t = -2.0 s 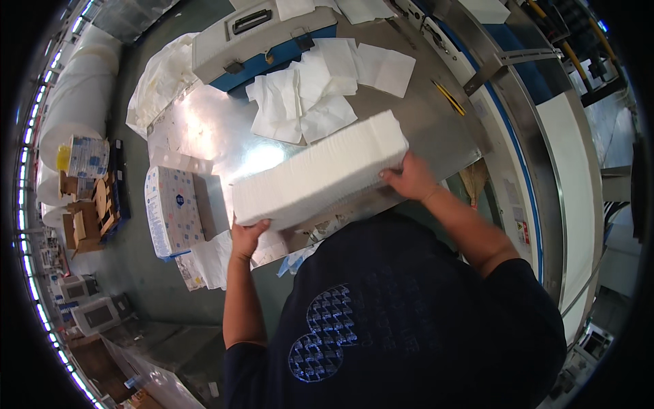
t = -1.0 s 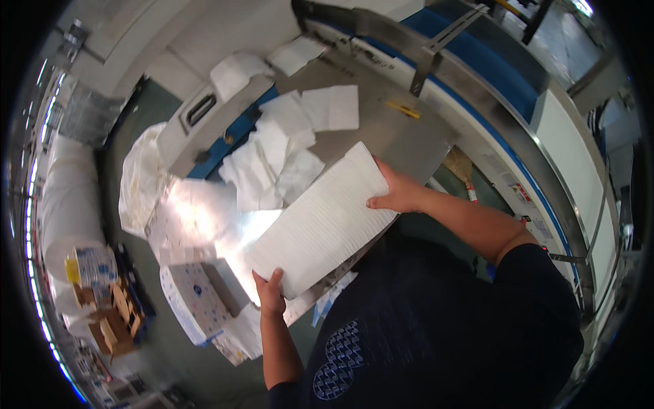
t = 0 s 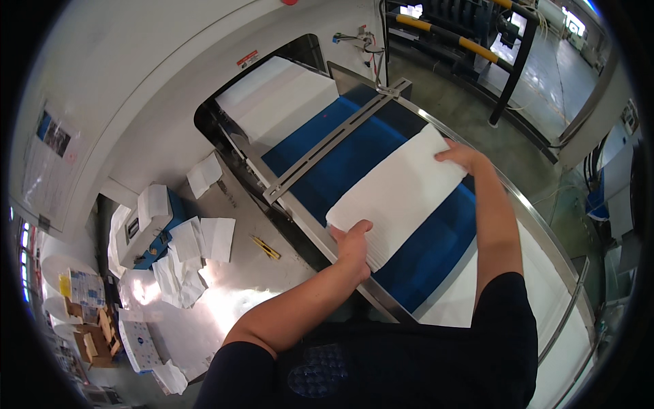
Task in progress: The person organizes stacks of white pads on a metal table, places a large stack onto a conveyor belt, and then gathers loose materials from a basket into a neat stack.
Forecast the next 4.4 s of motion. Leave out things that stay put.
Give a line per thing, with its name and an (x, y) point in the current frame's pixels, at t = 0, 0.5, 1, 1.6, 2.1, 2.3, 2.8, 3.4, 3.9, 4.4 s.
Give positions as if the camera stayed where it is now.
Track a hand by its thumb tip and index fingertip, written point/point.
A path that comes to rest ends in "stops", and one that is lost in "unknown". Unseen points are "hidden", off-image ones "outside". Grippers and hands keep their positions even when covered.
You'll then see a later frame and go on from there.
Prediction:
long stack of white pads: (396, 196) (409, 229) (453, 259) hidden hidden hidden hidden hidden hidden hidden
bunch of loose white sheets: (186, 261) (186, 261) (186, 261) (186, 261) (186, 261) (186, 261) (186, 261) (188, 270) (196, 275) (209, 350)
left hand: (369, 223)/(347, 219) (406, 290)/(414, 291) (316, 300)/(322, 299) (214, 335)/(214, 332) (187, 379)/(181, 379) (190, 377)/(186, 376) (171, 331)/(166, 326) (188, 277)/(173, 270) (180, 288)/(174, 280) (198, 347)/(204, 337)
right hand: (437, 158)/(434, 144) (442, 175)/(451, 163) (455, 263)/(470, 231) (311, 264)/(304, 245) (190, 228)/(190, 209) (164, 217)/(150, 196) (190, 169)/(194, 167) (213, 191)/(219, 173) (241, 242)/(232, 226) (218, 349)/(198, 330)

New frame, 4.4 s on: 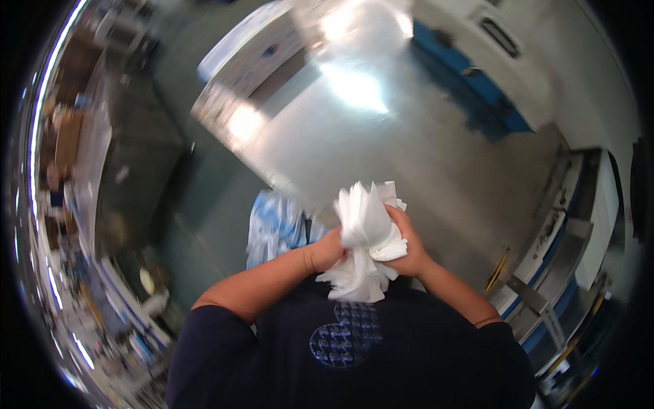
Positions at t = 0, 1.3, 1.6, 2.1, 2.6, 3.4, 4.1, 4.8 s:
bunch of loose white sheets: (366, 237) (123, 170) (156, 77) outside hidden hidden hidden hidden
bunch of blue and white plastic wrappers: (278, 227) (278, 227) (278, 227) (278, 227) (278, 227) (278, 227) (278, 227) (285, 240)
left hand: (370, 233)/(382, 220) (126, 163)/(133, 153) (164, 70)/(174, 65) outside (312, 4)/(312, 4) (211, 114)/(218, 113) (283, 177)/(303, 169) (303, 173)/(310, 169)
right hand: (374, 251)/(386, 201) (233, 96)/(240, 77) (232, 107)/(244, 88) (229, 126)/(238, 118) (219, 113)/(232, 108) (168, 186)/(172, 191) (226, 227)/(222, 232) (269, 252)/(264, 251)

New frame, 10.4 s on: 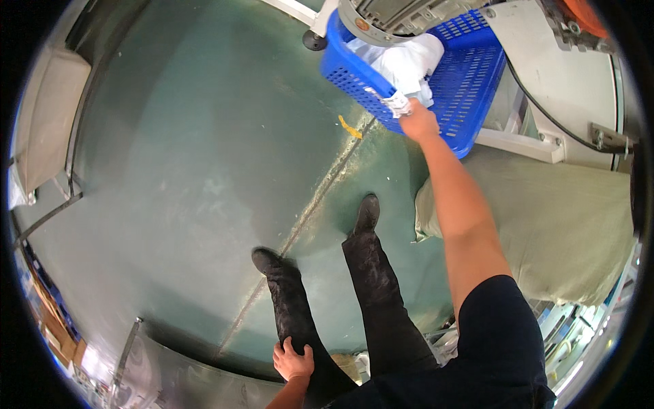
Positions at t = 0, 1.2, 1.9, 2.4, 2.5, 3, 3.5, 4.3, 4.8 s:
blue plastic basket: (419, 77) (330, 155) stops
small stack of white pads: hidden (374, 120) (374, 120) (379, 116) (382, 116) (381, 115) (376, 113) (419, 108) outside
loose heap of white pads: (404, 66) (321, 152) (319, 145) stops
left hand: (306, 348)/(287, 340) (304, 348)/(285, 339) (304, 349)/(285, 339) (309, 350)/(290, 337) (311, 350)/(291, 337) (311, 349)/(290, 335) (308, 349)/(289, 336) (302, 341)/(288, 330) (303, 350)/(302, 340)
right hand: (401, 118)/(407, 107) (370, 160)/(368, 160) (335, 150)/(345, 150) (378, 134)/(402, 135) (374, 125)/(399, 127) (370, 125)/(383, 124) (359, 130)/(383, 112) (408, 131)/(434, 118) (509, 386)/(468, 368)

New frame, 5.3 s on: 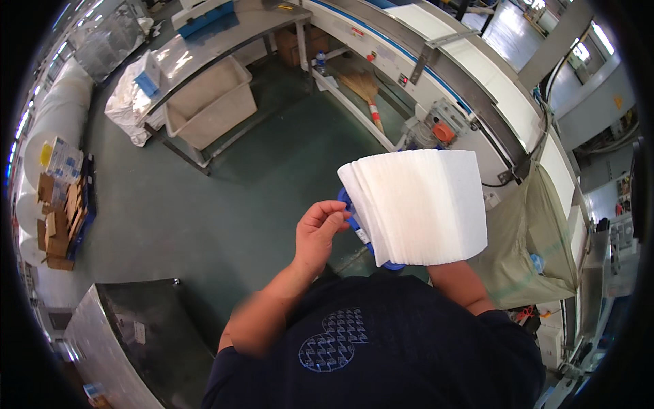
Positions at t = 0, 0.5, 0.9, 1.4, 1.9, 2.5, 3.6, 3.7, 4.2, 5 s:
small stack of white pads: (417, 208) (274, 220) (210, 156) (180, 86) (192, 55) (191, 56) (180, 65) (178, 64) (187, 59) (248, 8)
left hand: (339, 212)/(342, 203) (241, 212)/(254, 199) (193, 166)/(214, 157) (172, 94)/(180, 90) (187, 65)/(182, 57) (186, 68)/(187, 59) (171, 65)/(183, 65) (168, 64)/(180, 64) (183, 58)/(182, 62) (246, 5)/(248, 7)
right hand: (394, 204)/(369, 200) (286, 200)/(279, 201) (237, 133)/(237, 138) (188, 69)/(188, 79) (199, 37)/(199, 45) (195, 39)/(198, 44) (189, 60)/(190, 69) (189, 58)/(191, 68) (190, 53)/(194, 60) (327, 76)/(333, 79)

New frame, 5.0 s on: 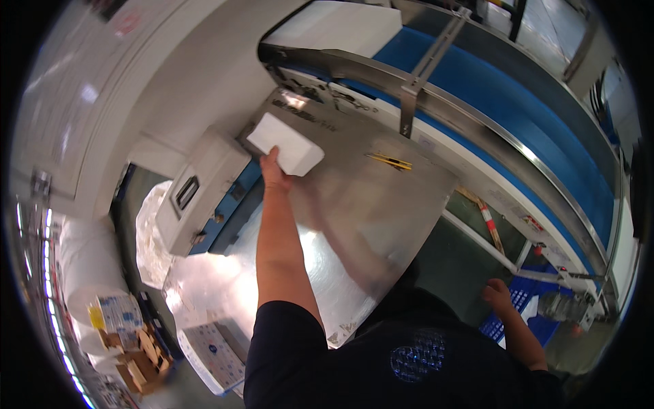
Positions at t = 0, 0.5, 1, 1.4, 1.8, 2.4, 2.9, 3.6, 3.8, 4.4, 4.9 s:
small stack of white pads: (285, 144) (272, 151) hidden hidden hidden hidden hidden hidden hidden hidden hidden
loose heap of white pads: hidden (513, 327) (513, 327) (513, 327) (513, 327) (510, 327) (506, 329) (501, 327) (503, 328) (498, 319) (499, 325)
left hand: (281, 145)/(283, 140) (253, 154)/(259, 159) (491, 318)/(496, 314) (505, 342)/(504, 340) (507, 331)/(506, 329) (509, 325)/(519, 318) (515, 325)/(515, 316) (510, 328)/(512, 322) (510, 330)/(512, 323) (512, 328)/(512, 320) (508, 330)/(506, 324)
right hand: (485, 289)/(487, 281) (446, 331)/(448, 328) (460, 374)/(460, 372) (477, 388)/(474, 387) (495, 348)/(486, 350) (495, 342)/(490, 350) (498, 338)/(499, 335) (483, 336)/(481, 334) (484, 345)/(481, 344) (476, 336)/(467, 331) (483, 340)/(481, 334)

